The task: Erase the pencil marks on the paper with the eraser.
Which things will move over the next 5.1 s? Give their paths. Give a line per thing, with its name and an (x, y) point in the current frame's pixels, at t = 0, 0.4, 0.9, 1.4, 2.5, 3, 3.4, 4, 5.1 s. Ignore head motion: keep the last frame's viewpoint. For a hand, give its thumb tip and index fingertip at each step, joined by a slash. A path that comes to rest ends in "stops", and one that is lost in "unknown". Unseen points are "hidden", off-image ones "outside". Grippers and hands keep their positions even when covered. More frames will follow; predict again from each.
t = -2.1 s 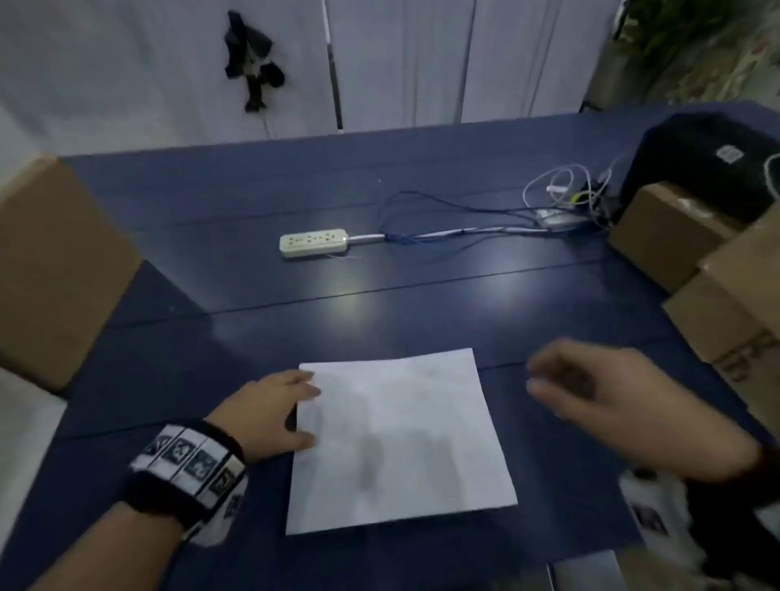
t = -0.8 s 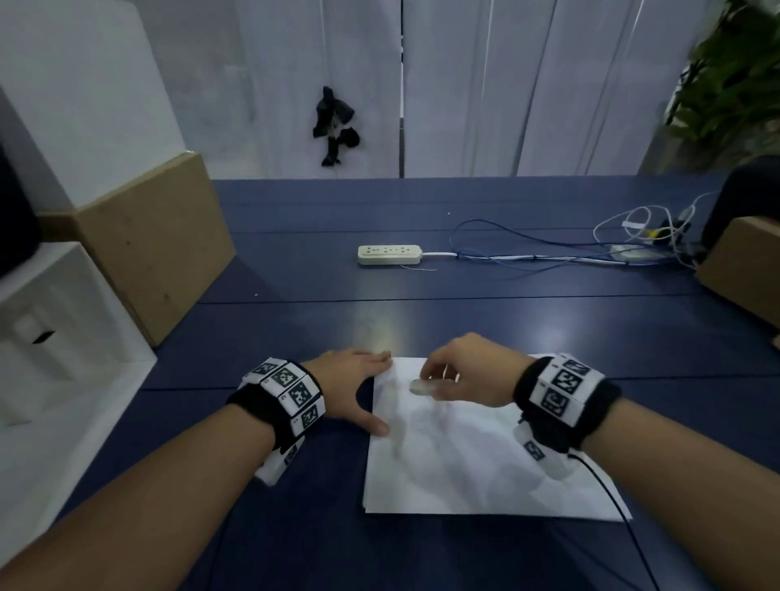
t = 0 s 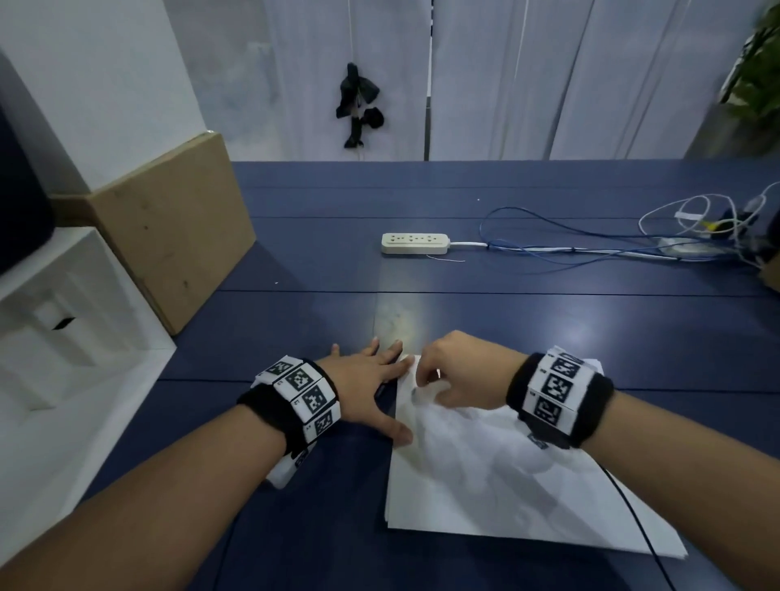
white eraser: (430, 391) (426, 395) (424, 406) (428, 366) (435, 398) (432, 369) (437, 367) (442, 418) (444, 361)
right hand: (441, 394)/(423, 387) (440, 399)/(423, 388) (433, 406)/(415, 397) (436, 372)/(419, 359) (441, 404)/(420, 393) (438, 373)/(422, 364) (443, 373)/(431, 369) (453, 416)/(439, 414) (448, 366)/(443, 364)

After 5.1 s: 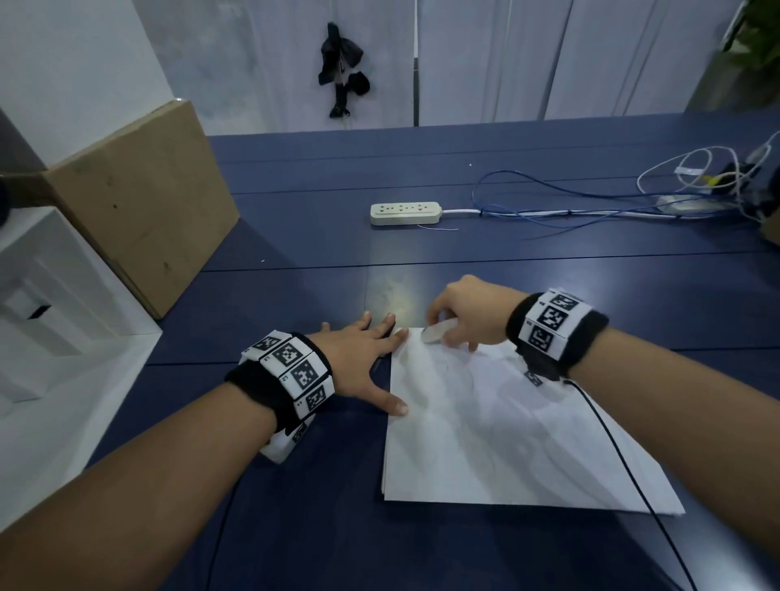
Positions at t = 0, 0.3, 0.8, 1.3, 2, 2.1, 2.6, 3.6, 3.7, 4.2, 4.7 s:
white eraser: (438, 331) (441, 369) (439, 333) (442, 331) (449, 381) (439, 338) (443, 330) (449, 376) (453, 390) (445, 357) (448, 328)
right hand: (442, 336)/(437, 335) (444, 374)/(442, 370) (446, 340)/(440, 339) (450, 335)/(441, 333) (457, 380)/(446, 377) (451, 340)/(442, 340) (453, 335)/(445, 335) (461, 377)/(450, 373) (463, 392)/(452, 387) (457, 361)/(450, 357) (456, 334)/(449, 333)

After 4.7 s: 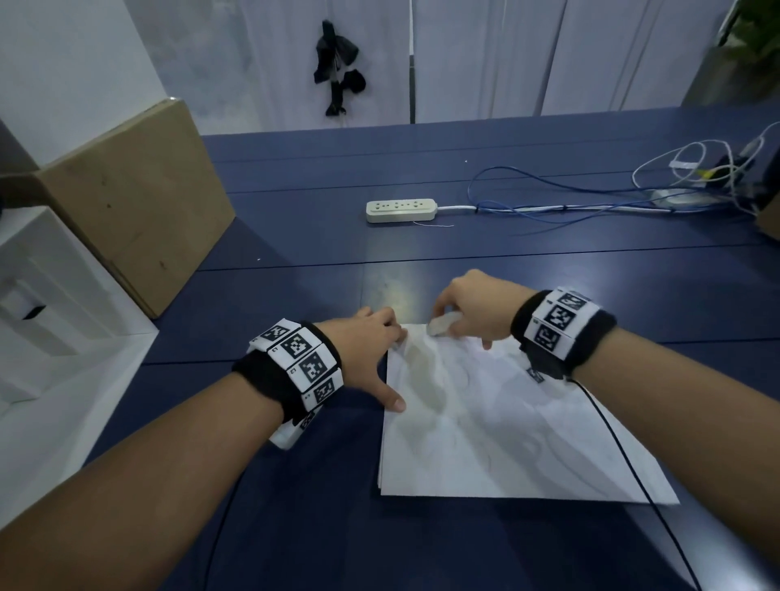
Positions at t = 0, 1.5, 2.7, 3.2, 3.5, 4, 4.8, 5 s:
white eraser: (444, 324) (450, 383) (440, 346) (450, 377) (446, 338) (456, 382) (457, 380) (449, 325)
right hand: (451, 330)/(445, 329) (464, 384)/(446, 381) (453, 347)/(442, 346) (463, 379)/(449, 383) (457, 341)/(445, 344) (468, 381)/(459, 384) (466, 381)/(459, 382) (449, 330)/(450, 332)

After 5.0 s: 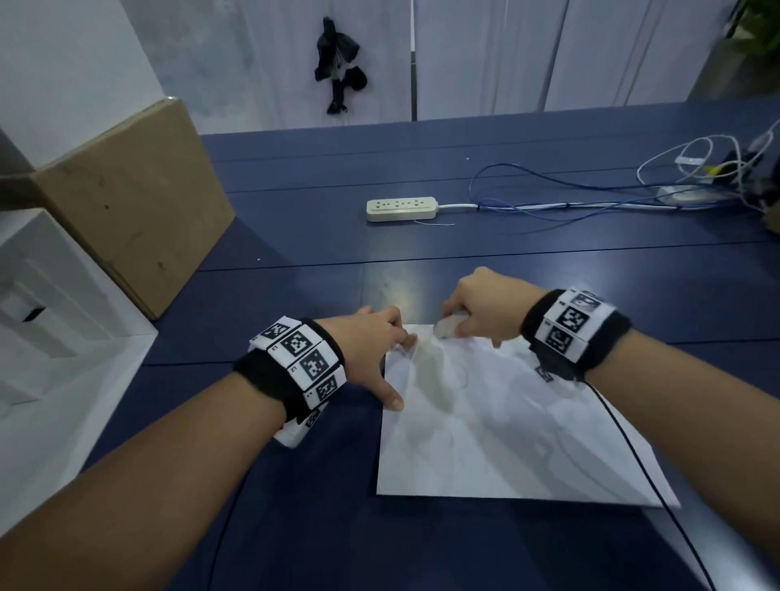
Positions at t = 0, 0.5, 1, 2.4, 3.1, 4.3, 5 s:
white eraser: (450, 325) (449, 327) (458, 376) (455, 353) (464, 373) (468, 367) (465, 323)
right hand: (450, 331)/(450, 333) (455, 332)/(451, 336) (464, 378)/(458, 378) (466, 359)/(464, 350) (474, 375)/(469, 367) (465, 371)/(479, 361) (455, 327)/(476, 320)

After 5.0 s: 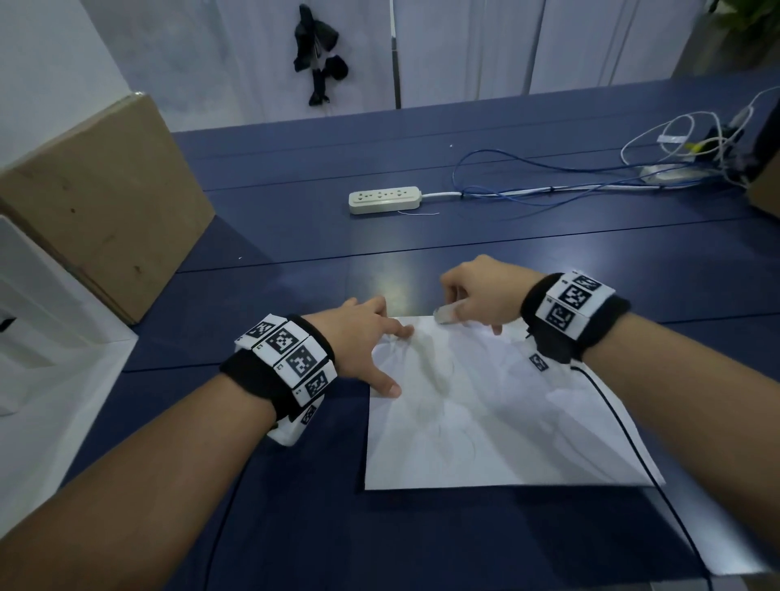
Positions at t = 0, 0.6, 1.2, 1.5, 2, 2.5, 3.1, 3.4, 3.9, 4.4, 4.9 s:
white eraser: (448, 313) (464, 381) (454, 321) (466, 367) (464, 334) (459, 317) (467, 375) (457, 334) (463, 367) (464, 367) (455, 314)
right hand: (438, 317)/(459, 310) (451, 388)/(471, 371) (442, 331)/(463, 320) (456, 374)/(473, 358) (453, 345)/(474, 333) (445, 323)/(469, 315) (454, 384)/(474, 366) (447, 340)/(469, 332) (452, 373)/(471, 359) (451, 378)/(469, 361) (441, 322)/(465, 314)

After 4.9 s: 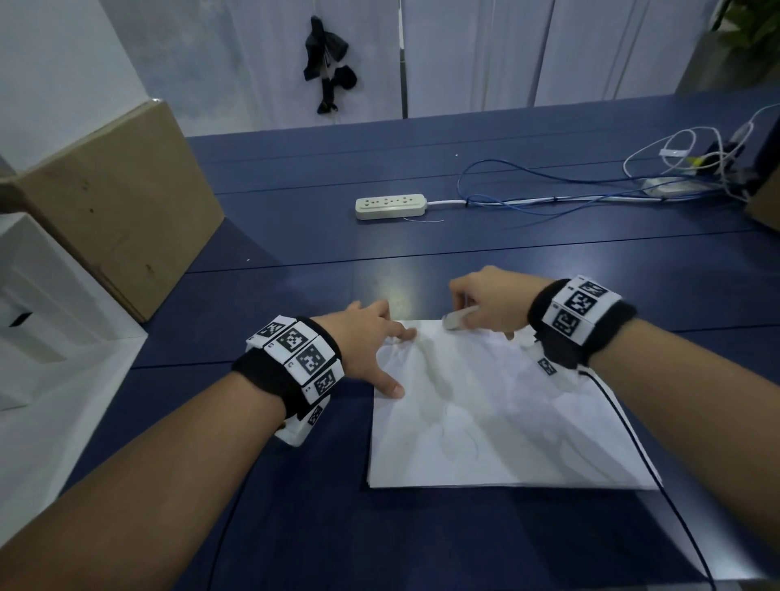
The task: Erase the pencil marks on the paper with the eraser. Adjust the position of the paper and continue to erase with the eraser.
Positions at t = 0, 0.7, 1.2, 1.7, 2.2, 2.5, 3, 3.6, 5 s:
white eraser: (458, 318) (471, 383) (477, 357) (435, 413) (405, 456) (402, 409) (409, 450) (404, 389) (412, 462)
left hand: (402, 395)/(411, 333) (403, 395)/(410, 330) (410, 378)/(412, 311) (377, 483)/(391, 369) (376, 483)/(384, 361) stops
right hand: (444, 326)/(468, 318) (455, 395)/(477, 380) (475, 362)/(482, 352) (435, 416)/(439, 405) (409, 456)/(413, 453) (405, 410)/(410, 408) (411, 453)/(415, 447) (406, 387)/(404, 388) (414, 466)/(419, 454)

